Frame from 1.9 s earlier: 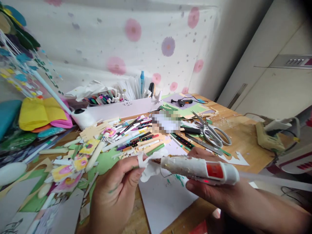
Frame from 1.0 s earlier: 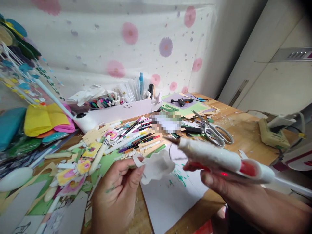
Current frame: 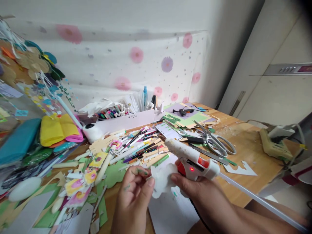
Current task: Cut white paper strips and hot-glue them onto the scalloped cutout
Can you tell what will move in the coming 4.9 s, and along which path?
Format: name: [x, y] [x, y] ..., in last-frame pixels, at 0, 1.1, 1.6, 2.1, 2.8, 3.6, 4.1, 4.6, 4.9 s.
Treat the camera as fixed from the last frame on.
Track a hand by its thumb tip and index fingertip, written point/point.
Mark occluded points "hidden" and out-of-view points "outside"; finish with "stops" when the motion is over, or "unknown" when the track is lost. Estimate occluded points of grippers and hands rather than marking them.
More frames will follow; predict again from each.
white hot glue gun: [192, 160] [192, 160] [188, 165] [184, 169] [197, 154] [210, 155] [193, 158] [182, 161] [176, 163]
white scalloped paper cutout with strip loops: [163, 178] [162, 177] [162, 179] [160, 183] [169, 173] [179, 175] [166, 178] [163, 180] [162, 178]
left hand: [153, 175]/[147, 177] [153, 172]/[156, 165] [158, 175]/[158, 174] [156, 173]/[157, 175] [129, 156]/[131, 165] [154, 180]/[158, 191] [162, 176]/[164, 178] [166, 186]/[168, 186] [166, 186]/[170, 186]
right hand: [171, 173]/[170, 169] [171, 172]/[169, 166] [170, 178]/[167, 171] [167, 183]/[164, 169] [179, 172]/[176, 162] [189, 172]/[185, 165] [177, 169]/[176, 164] [167, 174]/[168, 169] [168, 174]/[167, 167]

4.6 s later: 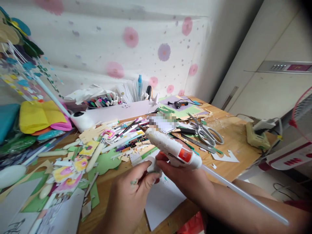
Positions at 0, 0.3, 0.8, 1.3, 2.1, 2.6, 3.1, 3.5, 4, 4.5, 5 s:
white hot glue gun: [173, 149] [167, 151] [189, 131] [183, 139] [178, 143] [179, 142] [173, 149] [172, 150] [169, 151] [171, 152] [191, 160]
white scalloped paper cutout with strip loops: [154, 166] [153, 164] [159, 163] [160, 160] [158, 169] [160, 175] [160, 182] [160, 189] [157, 191] [159, 195] [144, 165]
left hand: [156, 172]/[158, 172] [156, 171]/[160, 171] [156, 165]/[156, 159] [157, 164]/[153, 158] [153, 165]/[151, 173] [147, 155]/[149, 159] [142, 157]/[140, 160] [154, 175]/[152, 177] [155, 174]/[153, 179] [155, 178]/[153, 182] [138, 159]/[138, 154]
right hand: [158, 161]/[159, 156] [159, 161]/[158, 154] [177, 140]/[177, 142] [171, 149]/[168, 144] [161, 163]/[160, 145] [166, 165]/[162, 145] [162, 174]/[162, 155] [161, 175]/[158, 150] [158, 180]/[156, 153] [160, 179]/[156, 162] [193, 186]/[178, 183]

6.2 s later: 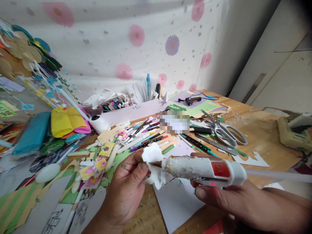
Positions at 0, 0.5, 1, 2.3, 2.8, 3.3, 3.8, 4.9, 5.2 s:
white hot glue gun: [205, 171] [208, 177] [203, 149] [196, 151] [200, 148] [197, 151] [196, 150] [197, 152] [194, 154]
white scalloped paper cutout with strip loops: [155, 166] [155, 165] [171, 172] [171, 172] [174, 171] [173, 174] [173, 174] [175, 178] [174, 181]
left hand: [148, 163]/[150, 153] [151, 163]/[152, 152] [164, 168]/[165, 161] [167, 171]/[167, 173] [145, 155]/[151, 151] [168, 171]/[159, 163] [167, 173]/[159, 165] [150, 159]/[152, 156] [160, 169]/[162, 166]
right hand: [197, 191]/[198, 195] [196, 190]/[185, 192] [182, 168]/[180, 162] [178, 169]/[181, 169] [183, 169]/[191, 171] [181, 170]/[186, 171] [180, 168]/[186, 170] [181, 171]/[185, 172] [180, 174]/[186, 175]

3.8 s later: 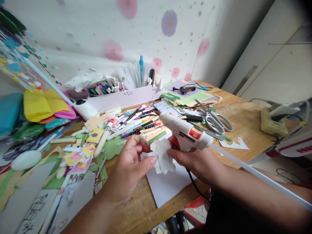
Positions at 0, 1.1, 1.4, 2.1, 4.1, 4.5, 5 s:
white hot glue gun: [186, 132] [187, 134] [184, 136] [190, 133] [243, 107] [243, 109] [246, 109]
white scalloped paper cutout with strip loops: [162, 156] [164, 160] [163, 162] [164, 159] [153, 141] [155, 142] [157, 147]
left hand: [157, 155]/[149, 148] [140, 143]/[142, 140] [150, 152]/[152, 149] [117, 128]/[126, 131] [153, 144]/[137, 127] [152, 147]/[139, 128] [150, 151]/[134, 125]
right hand: [169, 151]/[176, 152] [171, 154]/[175, 155] [169, 157]/[175, 157] [173, 153]/[179, 155] [239, 111]/[240, 110] [238, 120]/[240, 121] [229, 135]/[225, 127]

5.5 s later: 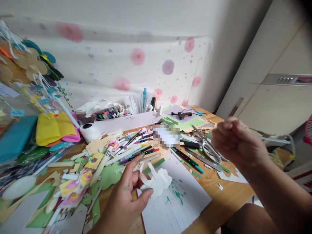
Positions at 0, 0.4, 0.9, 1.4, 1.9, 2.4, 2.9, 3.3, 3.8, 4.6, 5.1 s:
white scalloped paper cutout with strip loops: [159, 182] [166, 199] [168, 207] [160, 196] [153, 187] hidden hidden hidden [175, 222] stops
left hand: [150, 187]/[142, 158] [155, 197]/[148, 164] [156, 203]/[152, 167] [151, 191]/[147, 164] [151, 183]/[148, 166] [236, 208]/[213, 172] [221, 231]/outside outside outside outside outside/[225, 233]
right hand: [227, 127]/[223, 133] [168, 161]/[160, 186] [173, 190]/[171, 189] [223, 140]/[227, 149] [229, 139]/[235, 145] [254, 187]/[236, 187] unknown

